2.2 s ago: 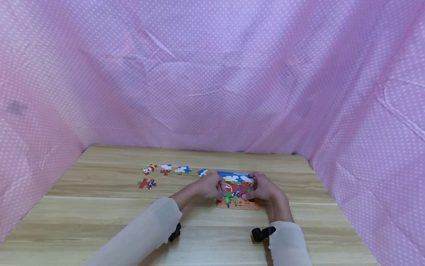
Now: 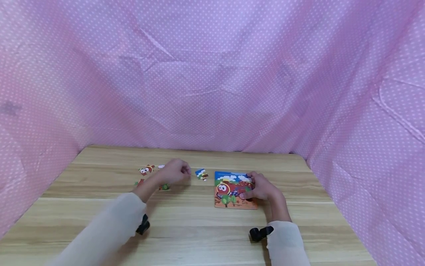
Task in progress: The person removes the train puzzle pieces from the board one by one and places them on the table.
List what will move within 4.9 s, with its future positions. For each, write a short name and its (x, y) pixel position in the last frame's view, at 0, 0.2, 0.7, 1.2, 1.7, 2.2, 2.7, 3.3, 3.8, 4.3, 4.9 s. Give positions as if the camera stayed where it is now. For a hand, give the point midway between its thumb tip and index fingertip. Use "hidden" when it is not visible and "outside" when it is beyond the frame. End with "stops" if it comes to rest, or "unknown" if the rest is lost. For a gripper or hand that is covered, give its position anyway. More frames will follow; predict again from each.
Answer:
orange puzzle piece with partial tree and purple wheel: (235, 199) (235, 199) (235, 199) (234, 198) (229, 193) (212, 185) (187, 182) (181, 183) stops
left hand: (187, 179) (207, 186) (231, 199) (230, 200) (224, 191) (204, 184) (179, 180) (172, 183) (173, 183) (190, 181) (228, 186)

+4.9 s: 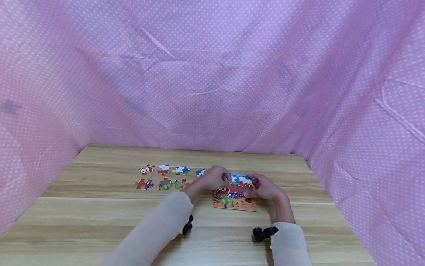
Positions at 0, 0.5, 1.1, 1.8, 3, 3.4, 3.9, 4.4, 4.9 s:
red puzzle piece with green edge: (246, 190) (245, 190) (245, 190) (244, 188) (202, 183) (200, 187) stops
left hand: (229, 186) (238, 191) (238, 193) (237, 185) (197, 181) (194, 186) (193, 186) (204, 180) (227, 193)

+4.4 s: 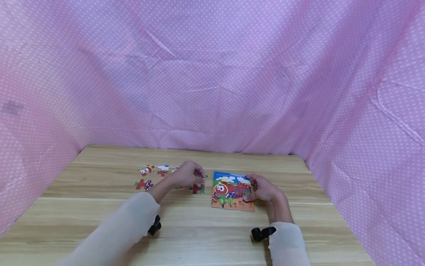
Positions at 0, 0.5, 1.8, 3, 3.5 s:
orange corner puzzle piece with bush: (246, 202) (246, 202) (244, 202) (210, 200) (164, 208)
left hand: (203, 182) (227, 195) (238, 201) (203, 200) (157, 207)

